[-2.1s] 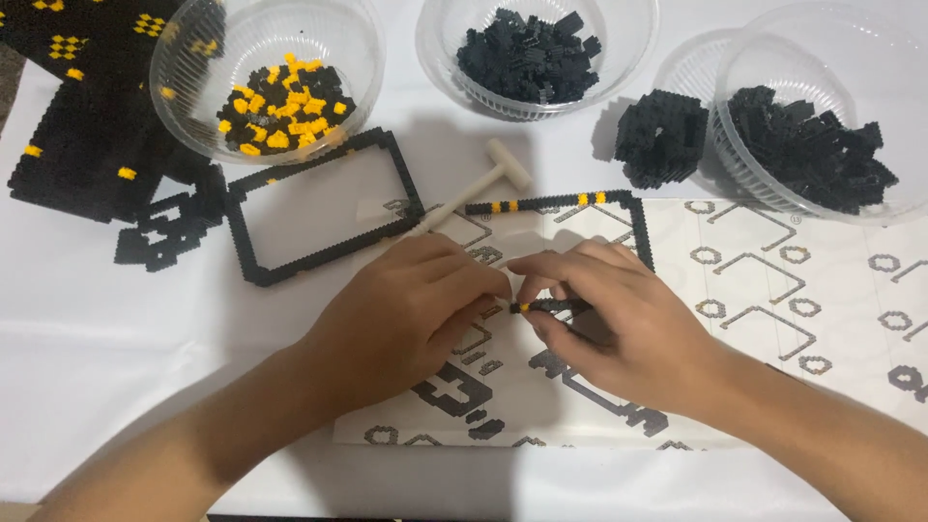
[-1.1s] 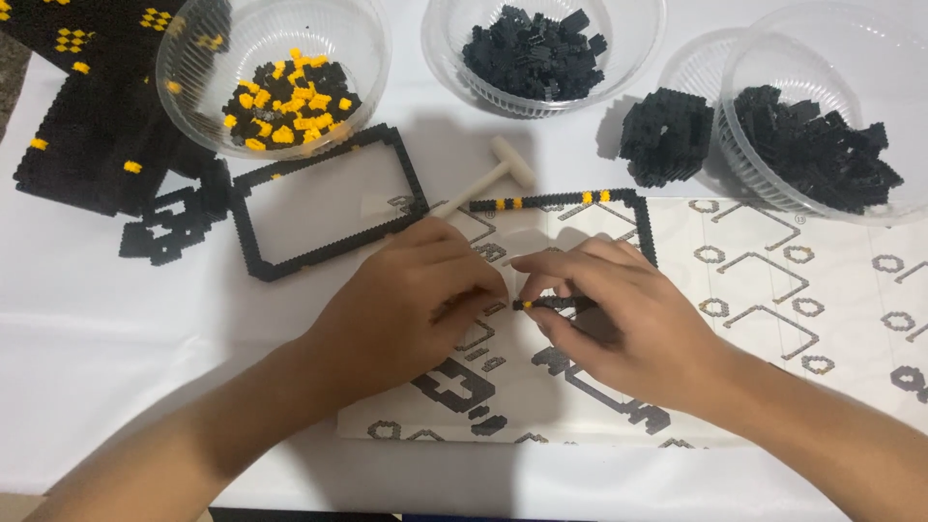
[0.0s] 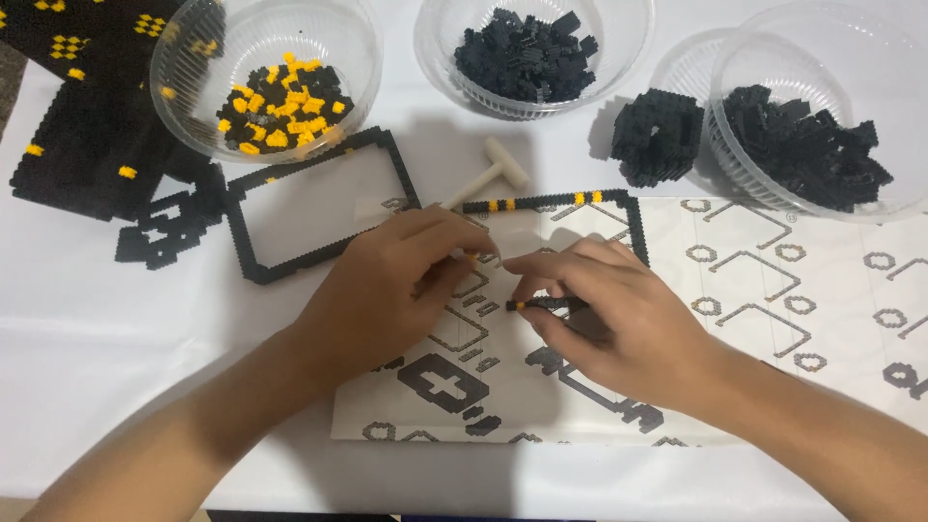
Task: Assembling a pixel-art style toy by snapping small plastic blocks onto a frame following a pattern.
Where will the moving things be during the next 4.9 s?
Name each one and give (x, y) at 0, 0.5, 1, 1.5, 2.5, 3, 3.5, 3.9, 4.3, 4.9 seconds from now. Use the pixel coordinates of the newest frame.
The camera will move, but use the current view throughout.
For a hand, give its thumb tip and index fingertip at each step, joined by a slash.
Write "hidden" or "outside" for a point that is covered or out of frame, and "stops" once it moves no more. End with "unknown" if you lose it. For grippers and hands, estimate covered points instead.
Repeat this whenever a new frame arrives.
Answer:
small white plastic hammer: (468, 188) (468, 188) (468, 188) (468, 188) (470, 191) (463, 189) (441, 270) (450, 291) (455, 284) (449, 290)
tiny yellow block: (477, 257) (476, 261) (502, 308) stops
left hand: (460, 259)/(485, 252) (465, 263)/(480, 243) (494, 314)/(488, 293) (496, 313)/(491, 293) (457, 253)/(441, 209) (428, 203)/(442, 171) (425, 262)/(434, 260) (440, 283)/(443, 283) stops
right hand: (527, 312)/(510, 272) (528, 311)/(510, 271) (530, 311)/(532, 285) (530, 313)/(527, 288) (524, 314)/(524, 294) (528, 312)/(529, 292) (528, 314)/(545, 306) stops

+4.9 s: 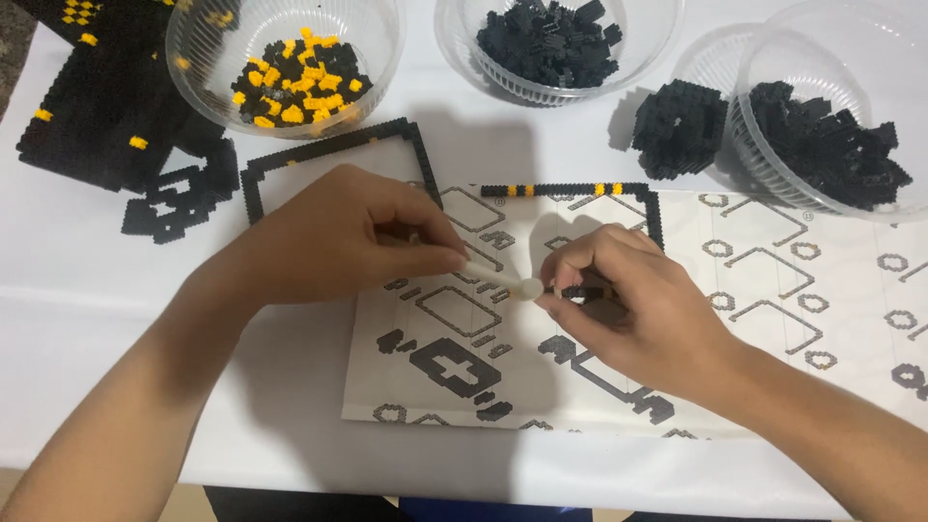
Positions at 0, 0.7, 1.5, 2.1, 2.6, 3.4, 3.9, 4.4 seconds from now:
small white plastic hammer: (476, 271) (477, 197) (483, 259) (486, 230) (482, 224) (475, 200) (454, 162) (449, 161)
left hand: (454, 266)/(460, 261) (449, 195)/(454, 195) (464, 254)/(466, 256) (463, 225)/(466, 228) (466, 229)/(483, 213) (457, 207)/(473, 189) (416, 177)/(447, 147) (409, 179)/(440, 144)

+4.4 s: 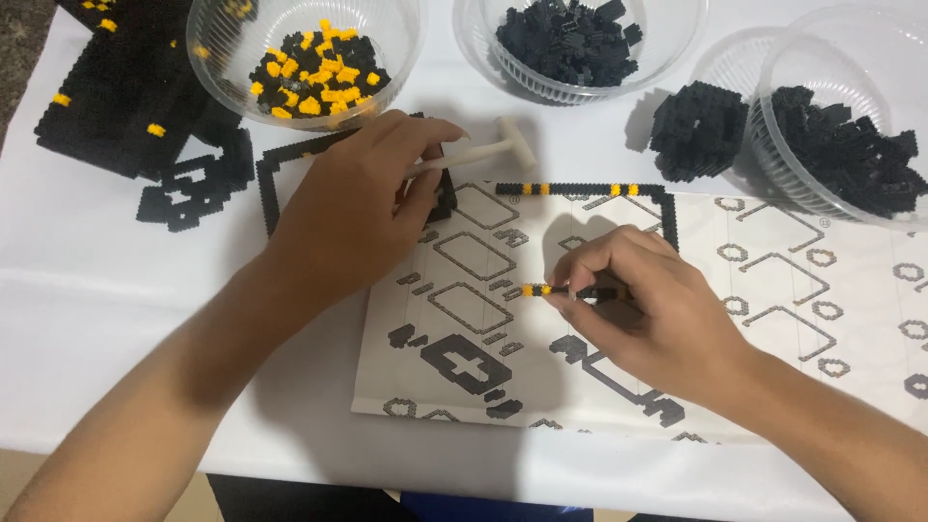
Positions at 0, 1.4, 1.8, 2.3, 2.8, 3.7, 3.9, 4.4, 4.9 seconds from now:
small white plastic hammer: (464, 157) (459, 162) (465, 168) (448, 180) stops
left hand: (424, 173)/(456, 139) (438, 189)/(453, 147) (441, 176)/(452, 150) (297, 13)/(330, 14) (288, 22)/(343, 10) (290, 24)/(362, 0) (320, 31)/(365, 8) (330, 28)/(355, 11) (316, 25)/(349, 9)
right hand: (558, 302)/(579, 296) (557, 301)/(577, 295) (557, 301)/(576, 296) (562, 303)/(564, 294) (555, 281)/(554, 293) (554, 279)/(559, 291) (557, 288)/(560, 293) stops

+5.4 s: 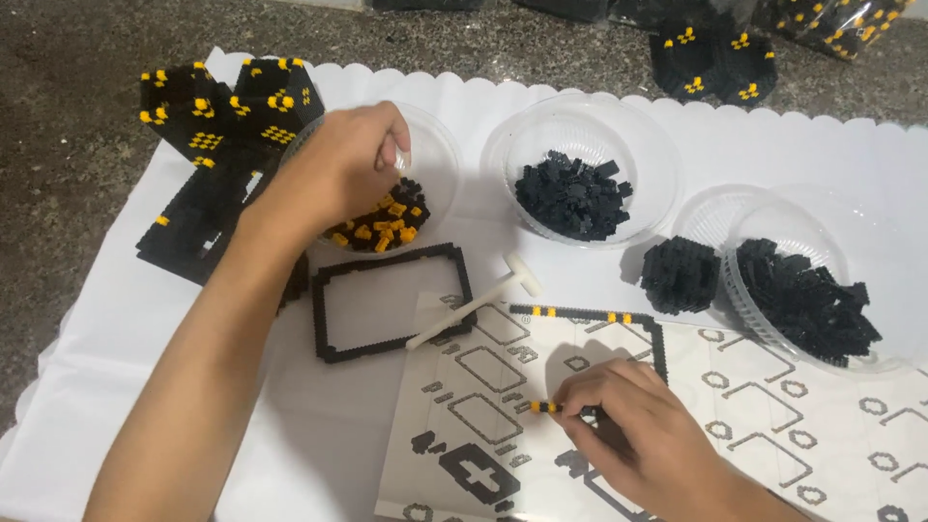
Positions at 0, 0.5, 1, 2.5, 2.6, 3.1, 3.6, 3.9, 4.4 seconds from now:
left hand: (370, 161)/(400, 161) (430, 188)/(442, 179) (509, 385)/(533, 366) (527, 413)/(530, 409) (531, 412)/(532, 416) (527, 407)/(530, 411) (522, 408)/(528, 409) (527, 408)/(531, 411) (531, 415)/(537, 410)
right hand: (564, 422)/(563, 416) (565, 424)/(567, 420) (556, 431)/(566, 412) (565, 425)/(563, 424) (564, 423)/(564, 425) (566, 425)/(565, 427) (565, 424)/(565, 425) (563, 425)/(563, 432) (564, 425)/(567, 435)

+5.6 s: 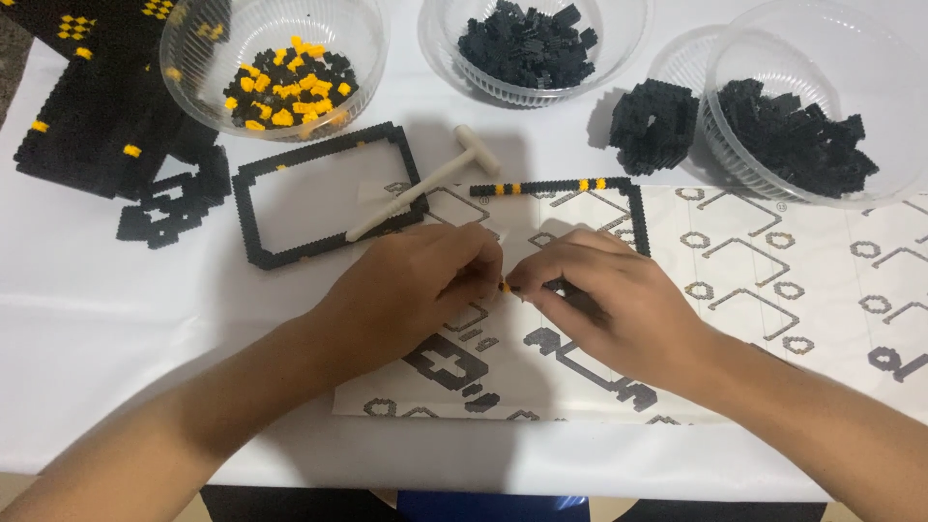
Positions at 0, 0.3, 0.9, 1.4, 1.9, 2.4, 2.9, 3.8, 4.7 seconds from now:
small white plastic hammer: (415, 191) (415, 191) (415, 191) (415, 191) (415, 191) (415, 191) (430, 176) (462, 261) (460, 262)
left hand: (484, 278)/(485, 280) (483, 277)/(483, 283) (481, 280)/(483, 284) (484, 280)/(482, 283) (480, 280)/(484, 286) (484, 280)/(493, 265) (421, 206)/(429, 157) (436, 255)/(445, 252) (438, 261)/(441, 255)

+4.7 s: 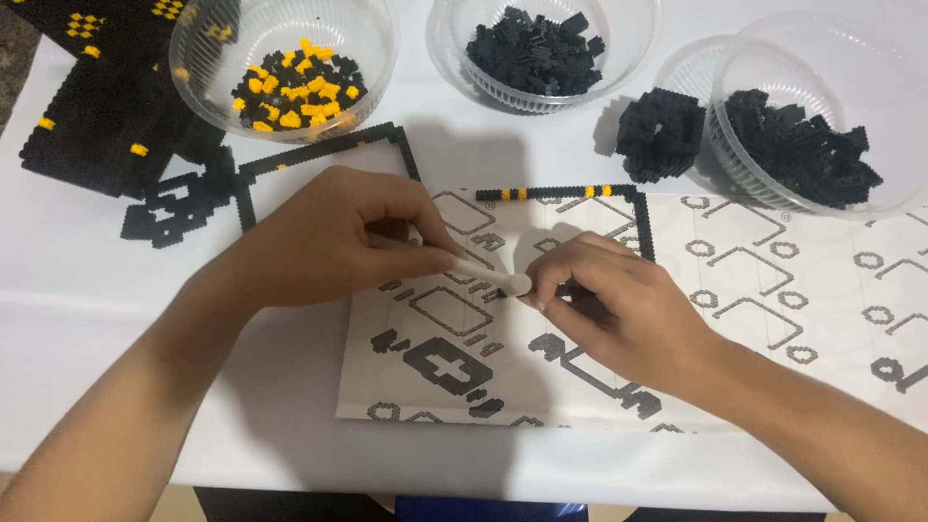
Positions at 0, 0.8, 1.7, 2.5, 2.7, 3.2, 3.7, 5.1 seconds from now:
small white plastic hammer: (467, 267) (466, 267) (462, 266) (463, 194) (465, 272) (451, 234) (457, 241) (465, 253)
left hand: (445, 266)/(448, 260) (446, 263)/(447, 260) (445, 266)/(437, 262) (435, 197)/(430, 199) (449, 270)/(440, 271) (441, 238)/(451, 214) (450, 250)/(458, 226) (416, 281)/(440, 281)

